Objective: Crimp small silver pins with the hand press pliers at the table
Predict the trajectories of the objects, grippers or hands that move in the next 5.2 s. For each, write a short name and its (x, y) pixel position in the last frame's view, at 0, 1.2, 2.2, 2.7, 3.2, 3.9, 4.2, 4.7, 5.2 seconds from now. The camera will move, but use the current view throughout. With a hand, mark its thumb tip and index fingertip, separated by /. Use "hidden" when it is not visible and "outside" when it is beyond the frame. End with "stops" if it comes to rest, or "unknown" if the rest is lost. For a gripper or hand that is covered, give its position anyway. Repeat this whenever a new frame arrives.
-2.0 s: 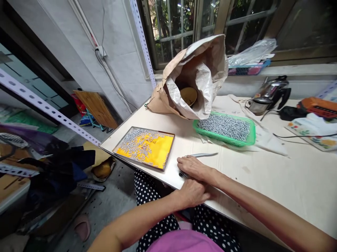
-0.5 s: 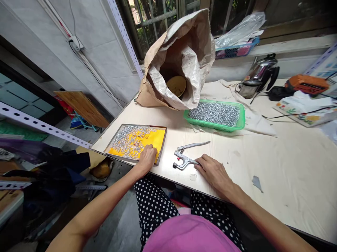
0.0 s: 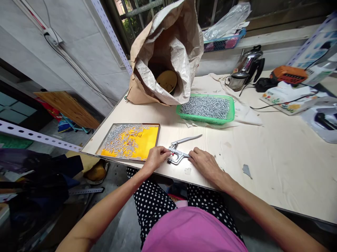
silver hand press pliers: (180, 153) (179, 154) (179, 156) (179, 158) (179, 158) (189, 154) (192, 152) (190, 154) (180, 155)
small silver pin: (171, 153) (171, 158) (171, 161) (171, 163) (171, 164) hidden hidden hidden hidden
left hand: (169, 153)/(170, 154) (173, 159)/(169, 162) (176, 161)/(169, 166) (175, 164)/(170, 166) (175, 164)/(171, 166) (190, 163)/(192, 151) (189, 158)/(193, 146) (192, 154)/(191, 155) (204, 179)/(205, 164)
right hand: (190, 158)/(191, 159) (190, 158)/(190, 158) (190, 161)/(186, 141) (190, 165)/(189, 147) (191, 165)/(190, 143) (191, 162)/(193, 152) (196, 164)/(198, 149) (194, 156)/(197, 155) (198, 143)/(197, 142)

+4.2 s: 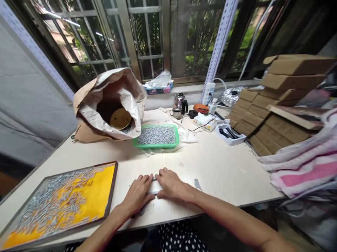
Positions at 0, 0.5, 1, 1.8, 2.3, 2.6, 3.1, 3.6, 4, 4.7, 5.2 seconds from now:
silver hand press pliers: (154, 186) (153, 189) (144, 193) (148, 202) (144, 202) (144, 202) (142, 198) stops
small silver pin: hidden hidden hidden hidden hidden hidden (124, 194) (133, 207) (133, 209) (133, 210) (132, 211)
left hand: (150, 195)/(153, 179) (152, 189)/(152, 191) (166, 215)/(164, 196) (166, 225)/(163, 209) (91, 180)/(96, 180) (96, 176)/(99, 179) (119, 193)/(120, 196) (134, 205)/(132, 210) (134, 206)/(132, 213) (133, 208)/(129, 220) (132, 208)/(130, 216)
right hand: (156, 200)/(156, 182) (154, 191)/(158, 188) (157, 174)/(157, 173) (122, 201)/(121, 204) (151, 150)/(151, 146) (152, 194)/(149, 193) (150, 201)/(151, 202) (152, 200)/(153, 200) (152, 200)/(153, 200) (155, 208)/(150, 177) (154, 202)/(153, 184)

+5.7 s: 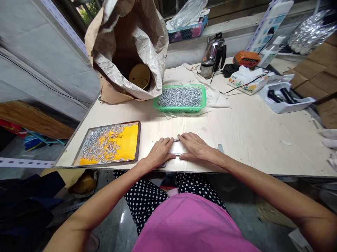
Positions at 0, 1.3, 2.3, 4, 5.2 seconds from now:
silver hand press pliers: (173, 148) (163, 149) (168, 148) (163, 152) (164, 149)
left hand: (176, 155)/(176, 140) (185, 163)/(184, 149) (188, 171)/(185, 156) (115, 136)/(117, 137) (157, 152)/(156, 155)
right hand: (179, 157)/(177, 140) (180, 136)/(179, 133) (148, 151)/(146, 153) (197, 156)/(197, 152) (173, 153)/(171, 150)

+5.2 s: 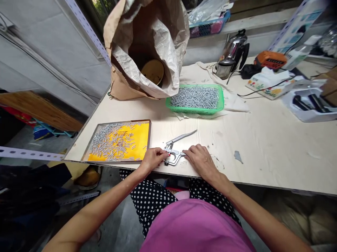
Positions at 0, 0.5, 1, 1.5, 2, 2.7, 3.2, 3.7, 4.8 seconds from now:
silver hand press pliers: (176, 151) (177, 151) (177, 151) (177, 151) (179, 151) (187, 150) (178, 146) (168, 154) (175, 154)
left hand: (169, 154)/(168, 157) (169, 156)/(166, 161) (168, 158)/(167, 162) (169, 158)/(168, 162) (180, 156)/(178, 146) (187, 154)/(187, 148) (185, 153)/(185, 142) (201, 172)/(195, 154) (145, 146)/(147, 148)
right hand: (186, 155)/(183, 153) (186, 154)/(184, 153) (184, 160)/(180, 136) (185, 156)/(179, 136) (184, 155)/(178, 138) (192, 155)/(193, 149) (187, 150)/(186, 138) (174, 143)/(171, 142) (184, 149)/(182, 148)

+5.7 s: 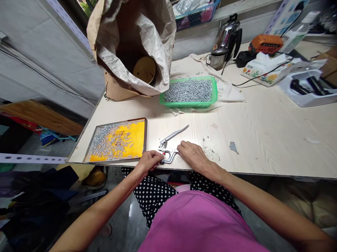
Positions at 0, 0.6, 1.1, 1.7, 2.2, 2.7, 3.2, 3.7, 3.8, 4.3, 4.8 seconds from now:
silver hand press pliers: (171, 149) (171, 150) (170, 151) (170, 151) (180, 148) (183, 144) (169, 148) (165, 150) (165, 150) (166, 150) (171, 146)
left hand: (166, 155)/(162, 158) (168, 157)/(162, 160) (166, 159)/(160, 163) (165, 157)/(163, 159) (181, 154)/(183, 138) (184, 148)/(181, 147) (197, 167)/(195, 151) (199, 200)/(198, 185) (181, 194)/(183, 186) (163, 165)/(165, 163) (166, 152)/(162, 153)
right hand: (181, 151)/(180, 152) (181, 151)/(180, 152) (184, 160)/(177, 133) (183, 154)/(182, 143) (188, 155)/(185, 143) (187, 147)/(188, 148) (189, 134)/(188, 133) (167, 154)/(167, 156) (169, 154)/(169, 155) (165, 151)/(164, 150) (182, 151)/(176, 147)

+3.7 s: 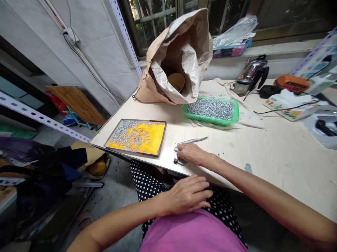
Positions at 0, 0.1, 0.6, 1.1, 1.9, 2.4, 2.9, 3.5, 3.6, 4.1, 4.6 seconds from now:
silver hand press pliers: (181, 152) (181, 152) (183, 153) (187, 152) (190, 151) stops
left hand: (210, 206)/(211, 193) (194, 195)/(197, 189) (178, 165)/(179, 164) (181, 155)/(176, 156) (177, 157)/(177, 160) (178, 103)/(178, 101) (149, 143)/(149, 146) (180, 150)/(180, 151) (185, 152)/(183, 153) (187, 153)/(181, 157) (189, 156)/(182, 157)
right hand: (181, 158)/(181, 160) (183, 158)/(183, 160) (181, 153)/(180, 153) (196, 158)/(191, 154) (200, 155)/(194, 152) (200, 155)/(195, 152) (201, 156)/(194, 152) (199, 154)/(194, 151) stops

